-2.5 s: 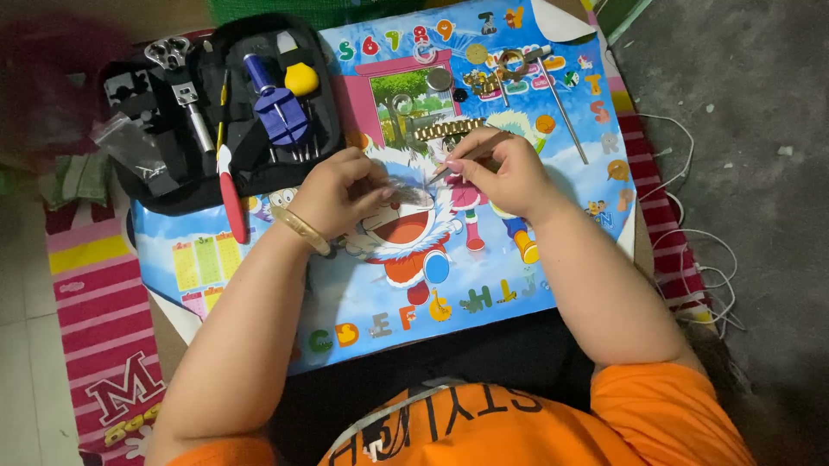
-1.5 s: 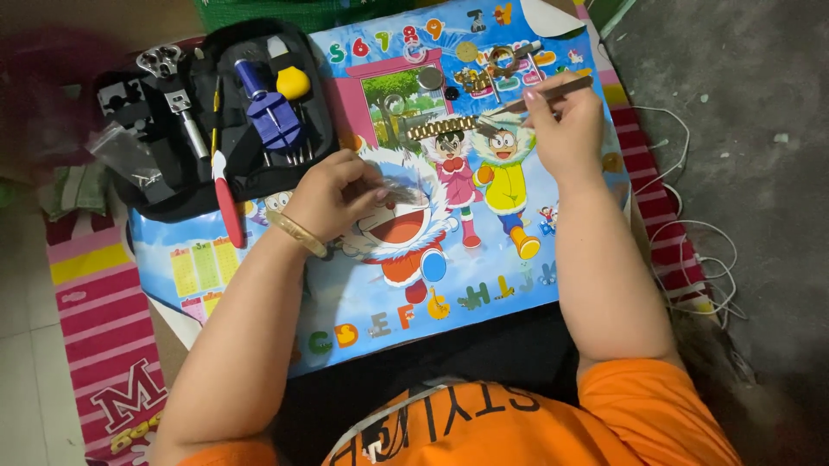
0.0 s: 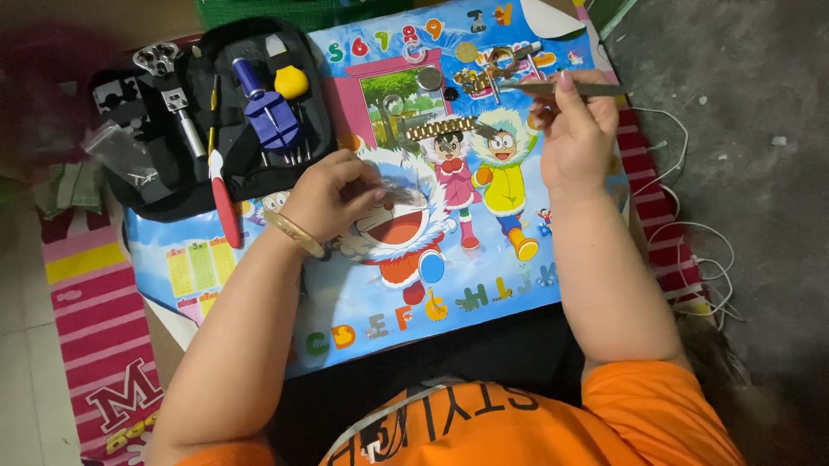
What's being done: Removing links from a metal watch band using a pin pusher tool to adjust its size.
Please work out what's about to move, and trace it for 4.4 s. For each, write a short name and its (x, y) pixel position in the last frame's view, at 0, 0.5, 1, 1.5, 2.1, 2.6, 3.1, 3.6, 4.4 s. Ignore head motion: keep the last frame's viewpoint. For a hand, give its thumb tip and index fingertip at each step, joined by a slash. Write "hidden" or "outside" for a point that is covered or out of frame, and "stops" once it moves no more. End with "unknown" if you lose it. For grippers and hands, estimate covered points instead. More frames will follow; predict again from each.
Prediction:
metal tweezers: (565, 88) (563, 90) (562, 93) (555, 96) (551, 98) (538, 102) (522, 112) (526, 110) (506, 126)
right hand: (566, 79)/(562, 86) (563, 82)/(559, 86) (557, 83)/(554, 89) (551, 87)/(549, 89) (550, 89)/(549, 95) (522, 92)/(523, 97) (516, 110)/(515, 117) (515, 110)/(513, 113) (485, 128)/(486, 125)

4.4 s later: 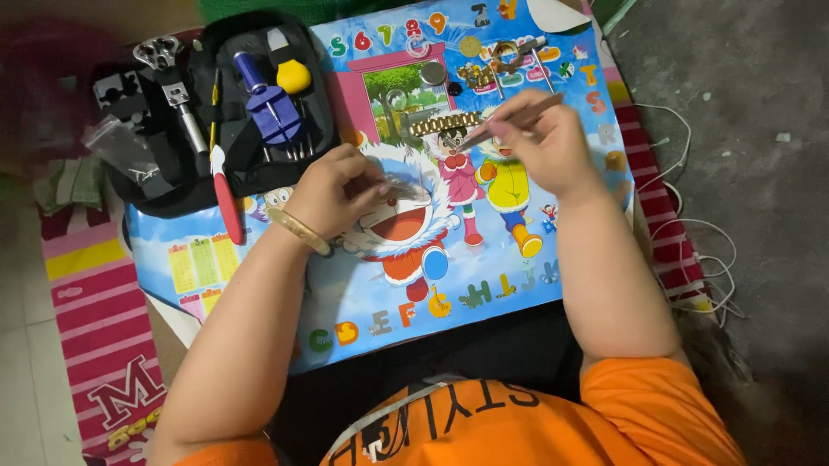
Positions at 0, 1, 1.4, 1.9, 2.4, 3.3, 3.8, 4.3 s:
metal tweezers: (510, 122) (472, 137) (460, 150) (464, 155) (466, 163) (466, 158) (448, 173) (462, 165)
small clear plastic bag: (402, 190) (394, 158) (392, 157) (387, 162) (388, 173) (391, 180) stops
left hand: (384, 189)/(381, 180) (368, 164)/(365, 164) (369, 177)/(368, 160) (361, 177)/(368, 169) (369, 190)/(372, 181) (370, 193)/(370, 186) stops
right hand: (489, 124)/(491, 121) (453, 144)/(451, 139) (447, 158)/(445, 148) (450, 164)/(447, 154) (447, 172)/(446, 164) (448, 164)/(450, 158) (437, 182)/(435, 175) (446, 172)/(446, 168)

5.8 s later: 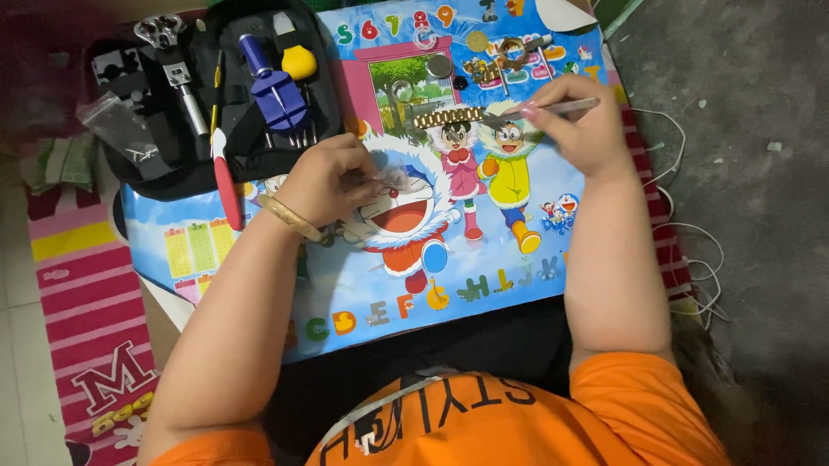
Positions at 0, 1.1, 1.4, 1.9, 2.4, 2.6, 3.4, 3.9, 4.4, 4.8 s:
metal tweezers: (547, 109) (523, 115) (515, 120) (521, 118) (470, 153) (459, 158) (469, 155) (492, 139) (558, 102) (554, 107)
left hand: (376, 189)/(370, 181) (383, 189)/(377, 181) (381, 192)/(375, 182) (386, 190)/(373, 181) (389, 184)/(381, 176) stops
right hand: (525, 108)/(532, 112) (503, 116)/(511, 113) (497, 123)/(505, 118) (501, 119)/(505, 114) (449, 165)/(454, 155) (442, 168)/(446, 159) (451, 162)/(461, 160) (480, 143)/(489, 140) (543, 98)/(553, 103) (543, 106)/(542, 108)

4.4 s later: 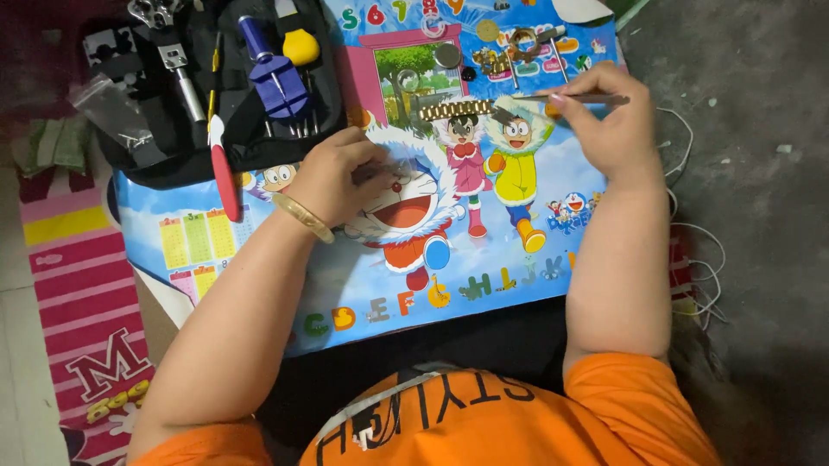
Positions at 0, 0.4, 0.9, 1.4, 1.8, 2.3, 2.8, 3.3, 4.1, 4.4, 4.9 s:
metal tweezers: (571, 98) (566, 103) (551, 101) (586, 79) (610, 66) (591, 70) (568, 88) (508, 131) (490, 168) (470, 179) (466, 175)
small clear plastic bag: (398, 167) (401, 168) (401, 168) (404, 170) (411, 176) (409, 175) (409, 175) (416, 176) stops
right hand: (556, 93)/(566, 99) (555, 101)/(554, 104) (540, 99)/(538, 98) (571, 66)/(580, 68) (598, 51)/(606, 57) (591, 57)/(593, 66) (548, 73)/(550, 77) (483, 129)/(477, 118) (471, 170)/(456, 158) (446, 185)/(436, 173) (447, 175)/(438, 170)

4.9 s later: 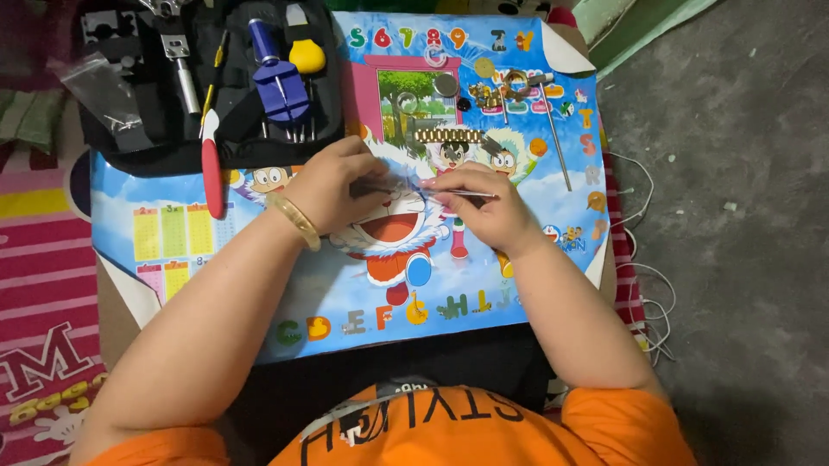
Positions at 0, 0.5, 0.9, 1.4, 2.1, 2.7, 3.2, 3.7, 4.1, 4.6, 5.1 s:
metal tweezers: (452, 192) (471, 183) (476, 184) (477, 182) (493, 173) (485, 164) (488, 162) (482, 165) (491, 161) (533, 144) (519, 150)
small clear plastic bag: (405, 192) (408, 173) (408, 174) (409, 175) (407, 174) (404, 172) (405, 173) (404, 173) (406, 174) (405, 181) (398, 195)
left hand: (381, 196)/(382, 175) (372, 179)/(375, 165) (369, 175)/(373, 168) (370, 177)/(372, 169) (370, 176)/(370, 169) (369, 177)/(369, 169) (368, 176)/(371, 170) (369, 177)/(369, 169) (366, 177)/(370, 170) (376, 193)/(375, 186) (373, 195)/(373, 188)
right hand: (434, 190)/(425, 184) (456, 178)/(450, 174) (462, 183)/(454, 179) (457, 182)/(447, 179) (479, 171)/(470, 168) (471, 159)/(461, 157) (471, 157)/(461, 151) (466, 159)/(456, 155) (478, 158)/(468, 154) (523, 135)/(514, 136) (507, 142)/(500, 143)

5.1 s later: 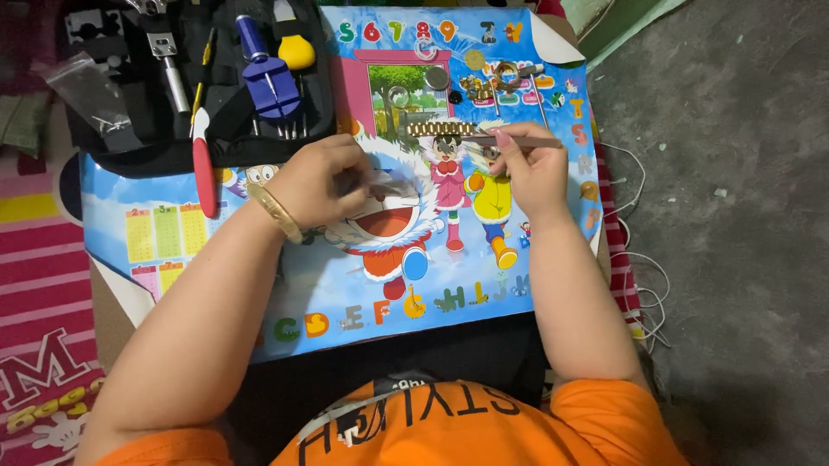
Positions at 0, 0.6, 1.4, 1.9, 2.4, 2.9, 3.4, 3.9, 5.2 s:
metal tweezers: (513, 141) (504, 153) (502, 154) (462, 158) (455, 161) (455, 163) (464, 162) (473, 159) (461, 169)
small clear plastic bag: (394, 189) (398, 187) (395, 186) (409, 196) stops
left hand: (369, 189)/(369, 183) (376, 189)/(373, 178) (376, 189)/(373, 182) (386, 201)/(382, 193) stops
right hand: (501, 133)/(494, 134) (490, 144)/(485, 148) (485, 147)/(480, 146) (442, 149)/(435, 149) (430, 154)/(428, 150) (432, 156)/(428, 155) (448, 156)/(443, 156) (457, 154)/(449, 153) (434, 160)/(429, 155)

